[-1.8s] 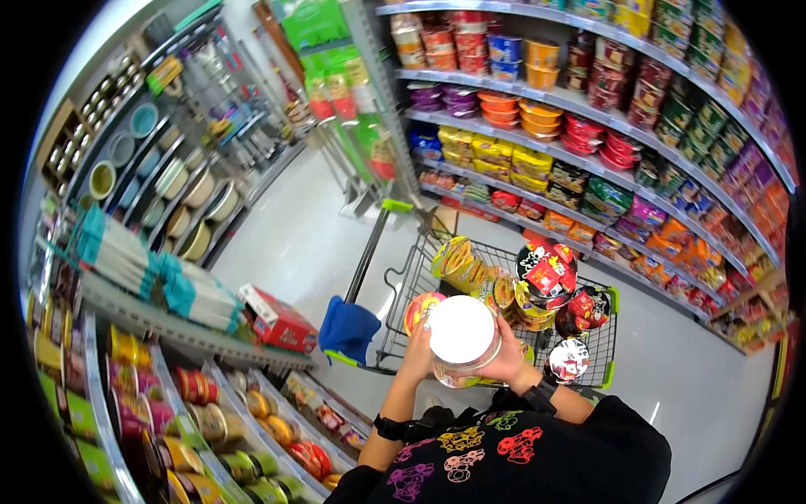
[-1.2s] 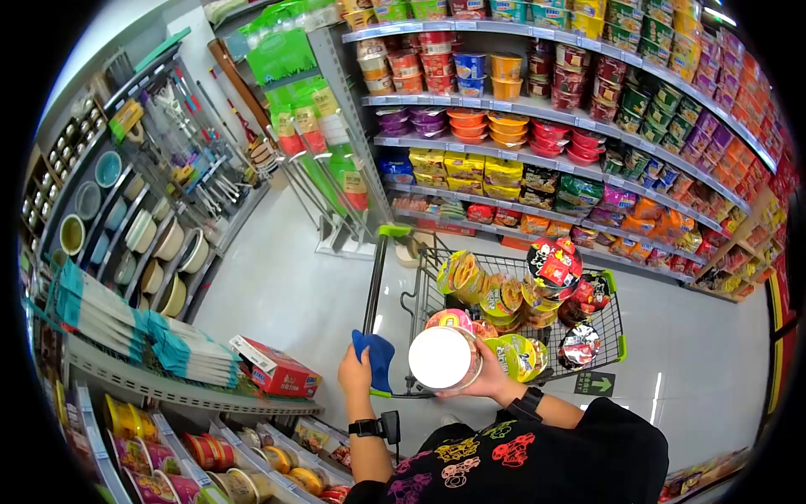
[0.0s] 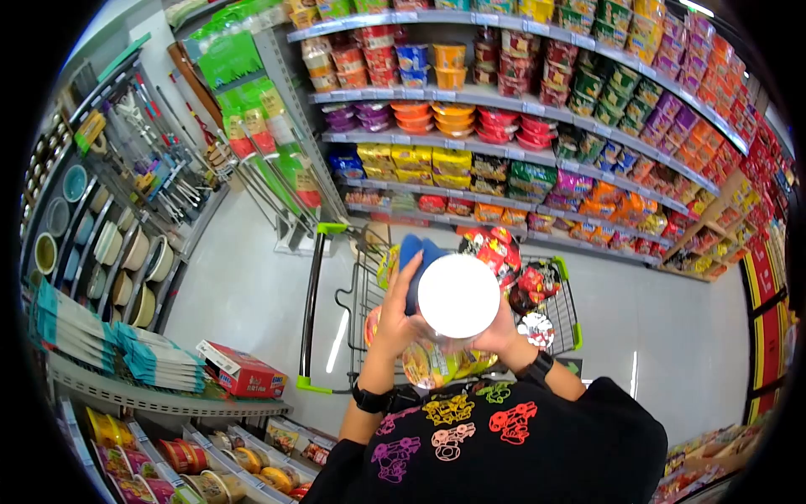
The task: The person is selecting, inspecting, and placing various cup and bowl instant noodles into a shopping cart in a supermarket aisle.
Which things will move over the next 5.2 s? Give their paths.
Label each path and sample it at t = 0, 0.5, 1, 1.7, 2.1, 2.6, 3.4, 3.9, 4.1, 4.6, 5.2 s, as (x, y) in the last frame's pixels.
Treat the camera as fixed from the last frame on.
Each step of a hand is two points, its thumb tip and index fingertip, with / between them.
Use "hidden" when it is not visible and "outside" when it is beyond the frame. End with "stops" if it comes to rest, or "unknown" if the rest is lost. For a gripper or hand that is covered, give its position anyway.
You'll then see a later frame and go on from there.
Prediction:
blue cloth: (417, 262) (393, 256) (454, 326) (474, 286) (458, 291) (455, 300) (497, 291) (495, 300) (489, 299) (474, 295) (439, 311)
red and black noodle bowl: (457, 300) (437, 297) (406, 303) (400, 303) (442, 315) (435, 323) (439, 340) (434, 346) (440, 347) (444, 345) (392, 345)
left hand: (427, 321)/(417, 256) (432, 348)/(398, 274) (367, 329)/(401, 292) (361, 324)/(409, 293) (411, 311)/(438, 298) (413, 311)/(427, 299) (385, 340)/(423, 328) (385, 343)/(418, 332) (394, 336)/(424, 326) (393, 330)/(427, 315) (340, 338)/(366, 322)
right hand: (491, 277)/(449, 276) (478, 289)/(449, 290) (475, 277)/(479, 260) (489, 284)/(494, 280) (479, 316)/(477, 302) (480, 324)/(457, 306) (525, 274)/(504, 260) (511, 283)/(511, 257) (500, 286)/(504, 261) (482, 318)/(477, 283) (444, 288)/(444, 280)

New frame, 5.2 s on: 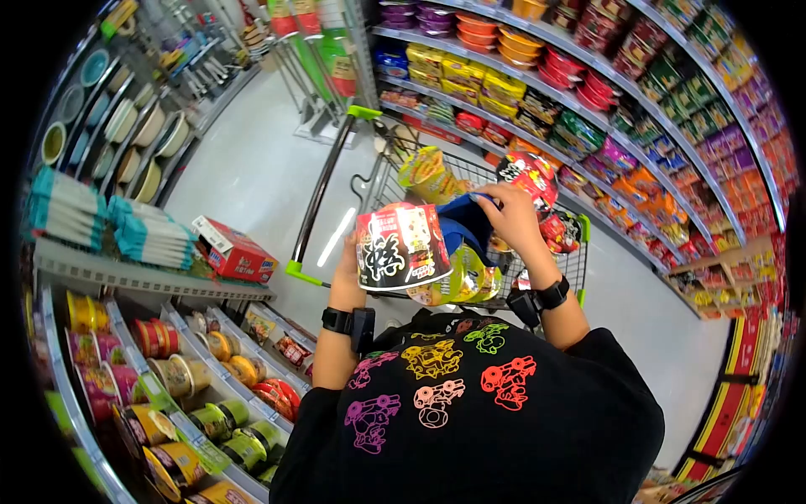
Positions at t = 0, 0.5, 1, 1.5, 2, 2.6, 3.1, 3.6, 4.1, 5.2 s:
blue cloth: (465, 223) (291, 152) (331, 240) (285, 193) (326, 226) stops
red and black noodle bowl: (402, 247) (297, 226) (279, 247) (318, 260) (354, 276) (382, 227) (430, 199) (463, 204) (483, 225) (463, 201)
left hand: (348, 226)/(380, 215) (247, 248)/(257, 212) (225, 269)/(242, 251) (282, 271)/(282, 247) (328, 273)/(327, 258) (390, 290)/(327, 199) (459, 240)/(411, 178) (434, 201)/(409, 158) (496, 290)/(467, 181) (491, 263)/(422, 169)
right hand: (479, 199)/(480, 191) (329, 151)/(327, 143) (287, 175)/(289, 170) (345, 209)/(341, 204) (379, 234)/(370, 224) (417, 261)/(396, 184) (477, 200)/(444, 195) (515, 200)/(521, 171) (571, 196)/(557, 139) (539, 233)/(532, 161)

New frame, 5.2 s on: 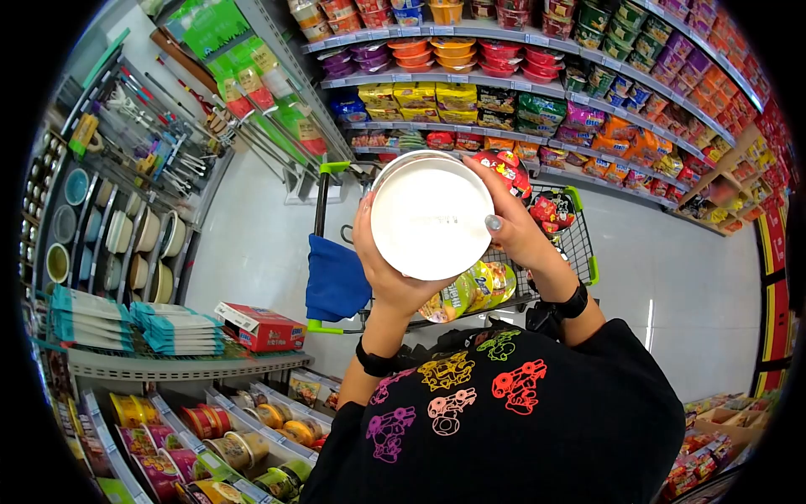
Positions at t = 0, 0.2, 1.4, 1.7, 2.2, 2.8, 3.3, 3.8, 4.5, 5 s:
red and black noodle bowl: (431, 217) (429, 216) (389, 260) (386, 264) (378, 266) stops
red and black noodle bowl: (505, 174) (505, 174) (505, 174) (505, 174) (497, 183) (503, 172) (488, 183) (464, 225) (498, 254) (497, 242)
left hand: (462, 262)/(371, 204) (458, 263)/(367, 207) (360, 267)/(367, 260) (358, 253)/(346, 244) (449, 188)/(450, 184) (479, 185)/(472, 168) (444, 175)/(458, 132) (415, 191)/(433, 178) (484, 299)/(457, 202) (480, 283)/(451, 202)
right hand: (484, 220)/(469, 159) (478, 218)/(462, 161) (397, 298)/(380, 280) (439, 263)/(438, 232) (523, 204)/(538, 167) (521, 193)/(533, 140) (535, 162)/(505, 169) (488, 251)/(481, 233) (534, 218)/(498, 216) (516, 210)/(489, 203)

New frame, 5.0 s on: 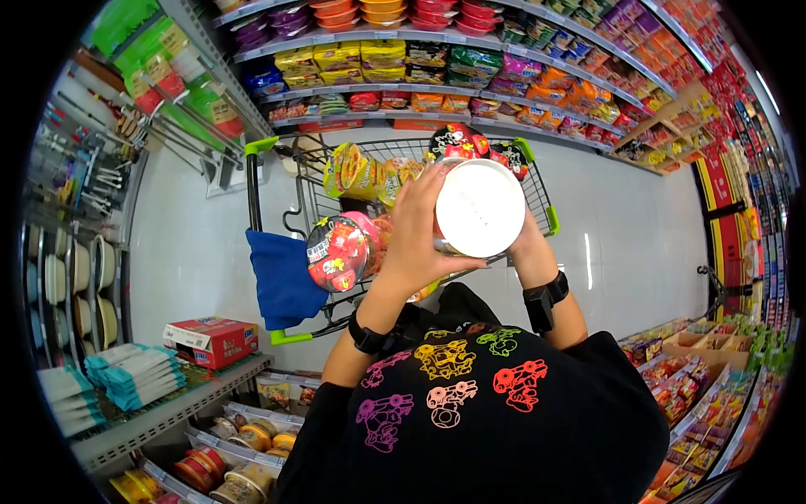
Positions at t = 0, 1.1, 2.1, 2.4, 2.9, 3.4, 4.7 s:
red and black noodle bowl: (476, 209) (438, 186) (409, 175) (415, 170) (426, 183) (423, 185) (416, 188)
left hand: (483, 263)/(445, 174) (449, 264)/(359, 165) (422, 239)/(346, 175) (404, 233)/(352, 166) (410, 204)/(380, 176) (406, 201)/(377, 191) (401, 203)/(378, 196)
right hand: (500, 173)/(470, 168) (492, 228)/(488, 164) (433, 209)/(457, 134) (438, 196)/(451, 126) (452, 172)/(441, 150) (437, 177)/(427, 164) (426, 195)/(421, 183)

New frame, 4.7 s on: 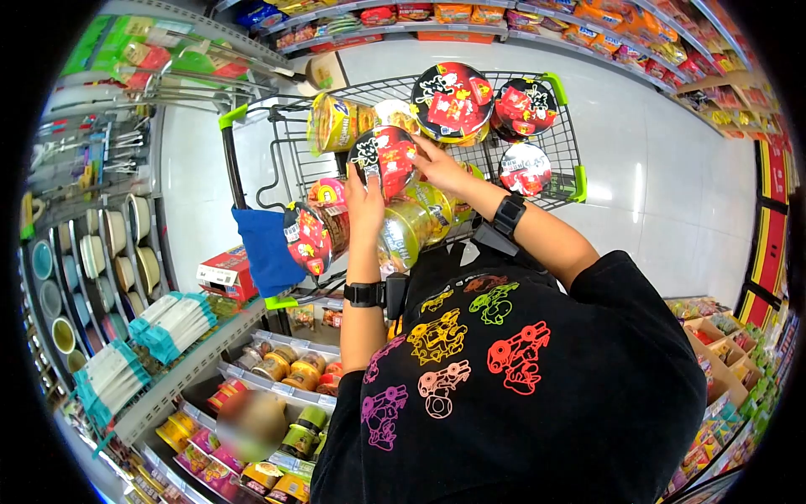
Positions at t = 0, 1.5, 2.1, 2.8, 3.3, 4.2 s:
red and black noodle bowl: (452, 101) (462, 101) (512, 74) (597, 115) (591, 111) (569, 125)
left hand: (372, 174)/(351, 163) (435, 119)/(406, 109) (503, 118)/(462, 84) (640, 118)/(600, 50) (571, 85)/(543, 57) (617, 153)/(566, 70)
right hand: (409, 156)/(408, 138) (490, 139)/(503, 87) (533, 101)/(536, 49) (618, 96)/(588, 123) (640, 171)/(601, 102) (609, 92)/(560, 87)

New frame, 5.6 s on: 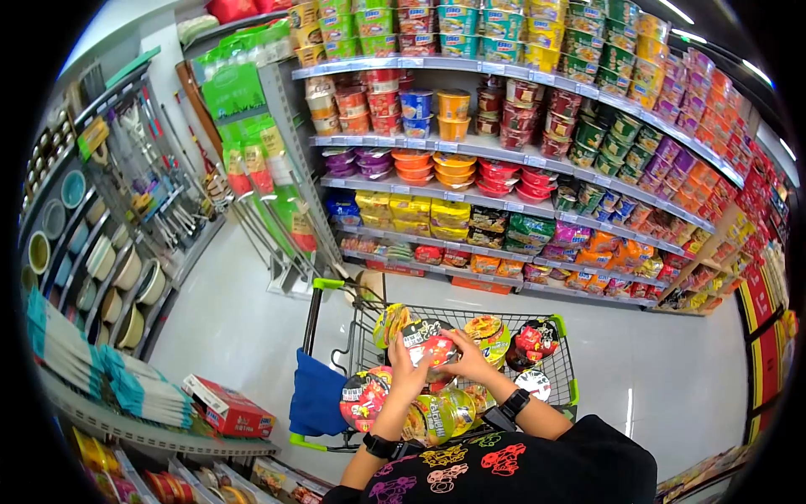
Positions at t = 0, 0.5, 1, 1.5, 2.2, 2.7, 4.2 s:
red and black noodle bowl: (428, 345) (414, 347) (407, 348) stops
red and black noodle bowl: (534, 343) (534, 343) (534, 343) (526, 345) (520, 345) (528, 316) (503, 317)
left hand: (429, 355)/(396, 333) (441, 369)/(421, 341) (461, 356)/(449, 332) (532, 348)/(521, 346) (527, 345)/(523, 345) (536, 320)/(529, 311) (521, 313)/(489, 268)
right hand: (439, 370)/(442, 331) (435, 360)/(430, 346) (500, 351)/(497, 347) (553, 344)/(560, 339) (548, 348)/(548, 332) (558, 334)/(567, 303) (554, 304)/(536, 309)

